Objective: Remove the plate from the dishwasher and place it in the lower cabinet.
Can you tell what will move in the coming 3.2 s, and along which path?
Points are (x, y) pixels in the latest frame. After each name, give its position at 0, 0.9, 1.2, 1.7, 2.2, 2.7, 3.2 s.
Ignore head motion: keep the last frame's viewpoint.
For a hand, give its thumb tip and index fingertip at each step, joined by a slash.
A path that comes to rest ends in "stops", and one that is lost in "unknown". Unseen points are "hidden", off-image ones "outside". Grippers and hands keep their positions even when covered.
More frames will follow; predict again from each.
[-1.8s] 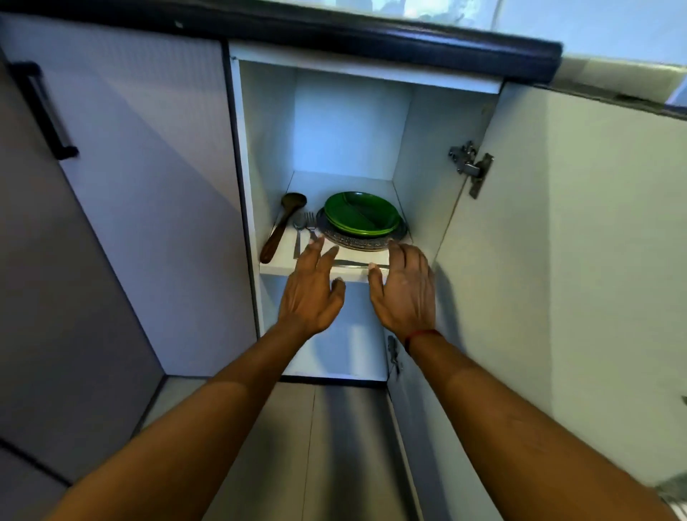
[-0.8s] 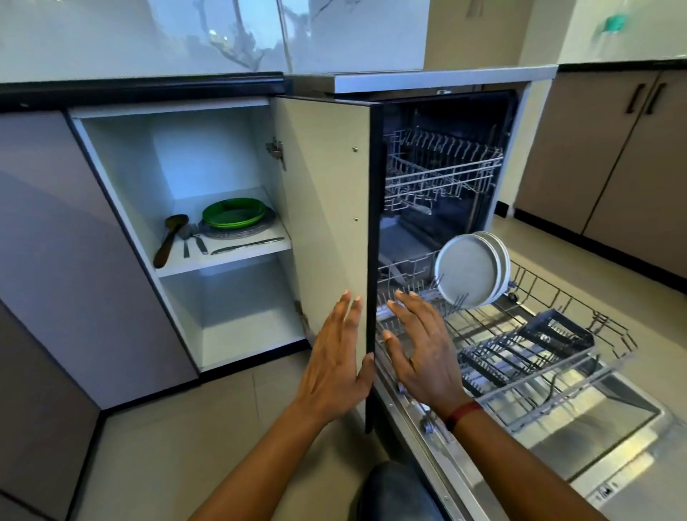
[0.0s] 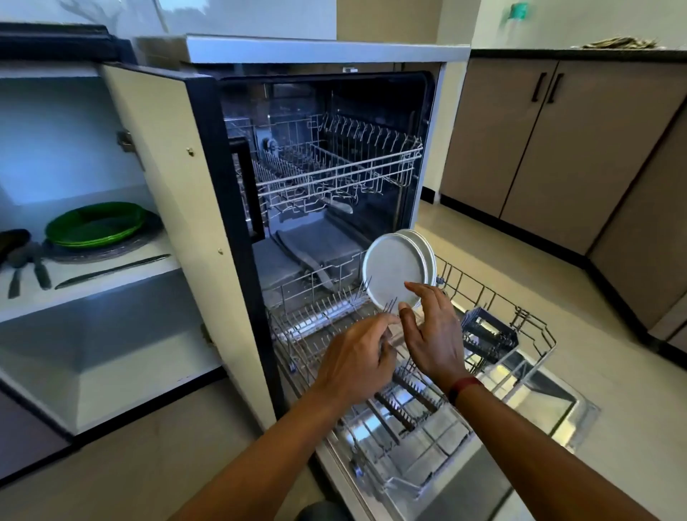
stack of white plates: (397, 270) (397, 270) (396, 267) (395, 267) (412, 285) (429, 294) (445, 295)
left hand: (390, 340)/(398, 318) (419, 280)/(420, 280) (426, 279)/(417, 276) (426, 274)/(423, 272) (436, 293)/(435, 291) (453, 303)/(451, 301) (472, 335)/(472, 302)
right hand: (407, 302)/(409, 285) (445, 271)/(448, 262) (433, 268)/(442, 260) (421, 267)/(423, 272) (437, 281)/(438, 296) (460, 292)/(457, 304) (475, 300)/(470, 315)

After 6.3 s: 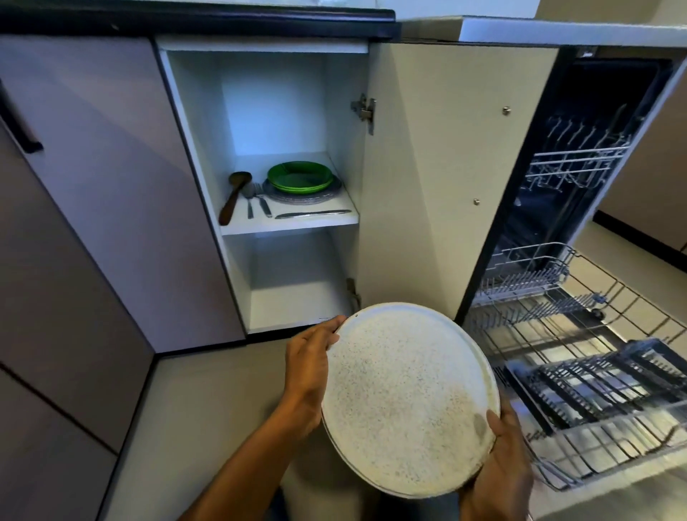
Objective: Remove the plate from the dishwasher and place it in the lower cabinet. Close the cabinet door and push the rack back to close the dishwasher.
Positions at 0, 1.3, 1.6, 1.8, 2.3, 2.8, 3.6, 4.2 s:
stack of white plates: (408, 400) (302, 201) (292, 185) (293, 180) (292, 168) (296, 170) stops
left hand: (331, 333)/(347, 321) (249, 197)/(250, 194) (247, 179)/(251, 180) (251, 173)/(254, 175) (252, 152)/(265, 156) (255, 150)/(267, 155) (276, 182)/(267, 181) (327, 243)/(313, 225)
right hand: (484, 406)/(485, 383) (347, 198)/(338, 184) (330, 176)/(332, 168) (326, 170)/(332, 163) (327, 151)/(340, 150) (332, 152)/(334, 159) (335, 170)/(333, 181) (352, 239)/(355, 221)

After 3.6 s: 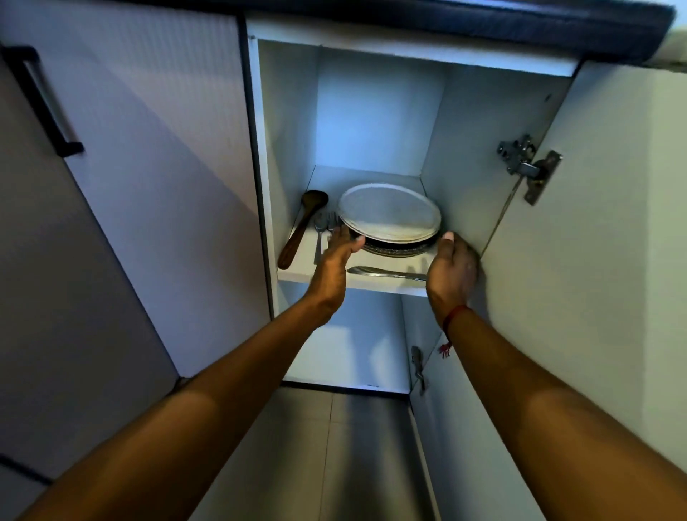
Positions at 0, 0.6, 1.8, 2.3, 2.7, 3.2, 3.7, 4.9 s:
cabinet door with black handle: (580, 312) (580, 312) (580, 312) (537, 352) (517, 368) (425, 330) (400, 293) (400, 254)
left hand: (366, 242)/(351, 228) (453, 433)/(423, 364) outside outside outside (399, 429)/(450, 344) (304, 320)/(289, 217) (261, 228)/(264, 150)
right hand: (451, 235)/(437, 240) (509, 454)/(501, 377) unknown

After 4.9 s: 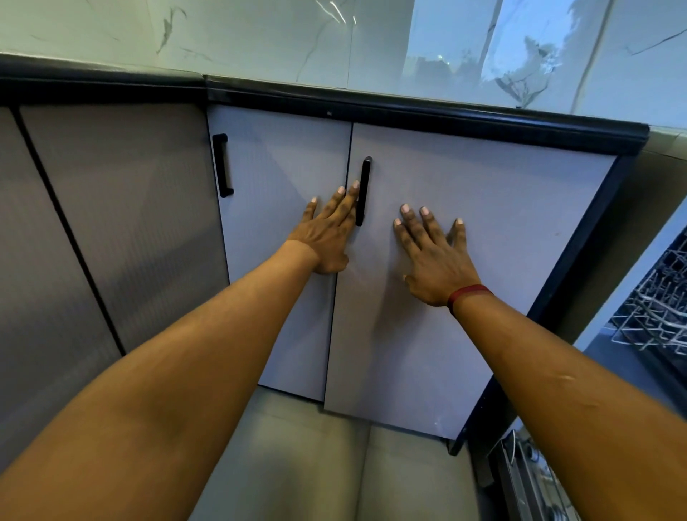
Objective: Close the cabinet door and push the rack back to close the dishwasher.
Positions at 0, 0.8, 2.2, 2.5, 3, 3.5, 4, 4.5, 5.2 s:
cabinet door with black handle: (445, 285) (444, 285) (468, 299) stops
wire dishwasher rack with cutlery basket: (537, 483) (537, 483) (537, 483) (537, 483) outside outside outside outside (668, 418)
left hand: (346, 253)/(354, 201) (347, 261)/(351, 205) outside outside outside outside outside outside (582, 489)/(648, 470)
right hand: (403, 271)/(403, 217) (407, 273)/(408, 220) outside outside outside outside outside outside outside

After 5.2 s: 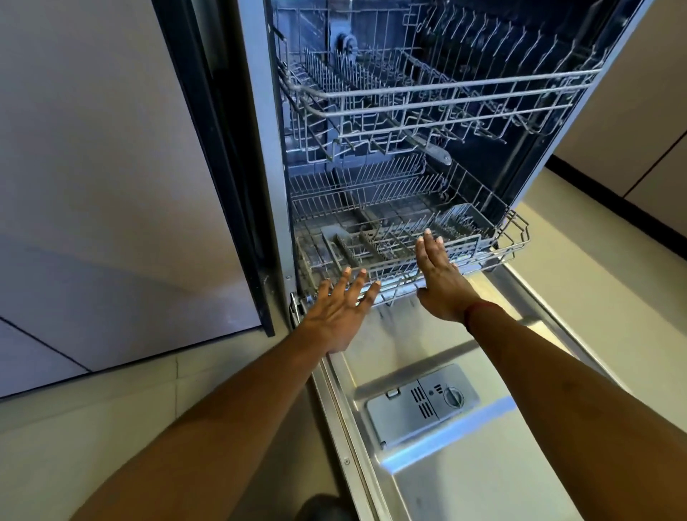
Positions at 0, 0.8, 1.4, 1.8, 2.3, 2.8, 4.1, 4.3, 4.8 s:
wire dishwasher rack with cutlery basket: (395, 220) (384, 208) (381, 201) (389, 216) stops
steel dishwasher door: (472, 419) (472, 419) (472, 419) (472, 419) (472, 419) (472, 419) (470, 414) (479, 412) (524, 405)
left hand: (334, 320)/(376, 276) (320, 283)/(358, 245) (323, 281)/(353, 234) (349, 324)/(357, 262) (352, 481)/(367, 399) outside/(384, 514) outside outside outside
right hand: (424, 290)/(420, 238) (405, 258)/(397, 210) (389, 247)/(389, 199) (385, 292)/(386, 245) (409, 449)/(407, 394) outside outside outside outside

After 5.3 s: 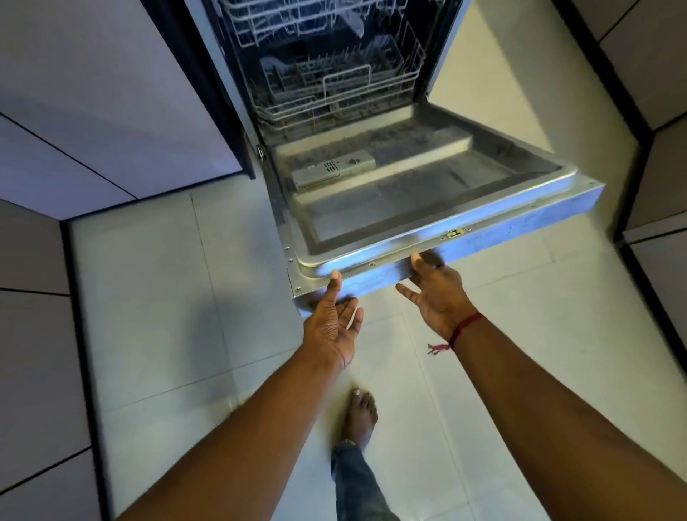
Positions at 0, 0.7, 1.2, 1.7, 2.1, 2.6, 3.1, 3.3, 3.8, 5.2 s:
steel dishwasher door: (397, 193) (409, 140) (401, 72) (382, 18) (368, 9) (367, 9) (361, 15) (363, 18) (360, 18) (356, 18)
left hand: (342, 274)/(341, 286) (314, 151)/(314, 177) (257, 52)/(263, 61) outside outside outside outside outside outside outside
right hand: (412, 258)/(410, 253) (403, 181)/(412, 157) (416, 73)/(431, 48) outside outside outside outside outside outside outside

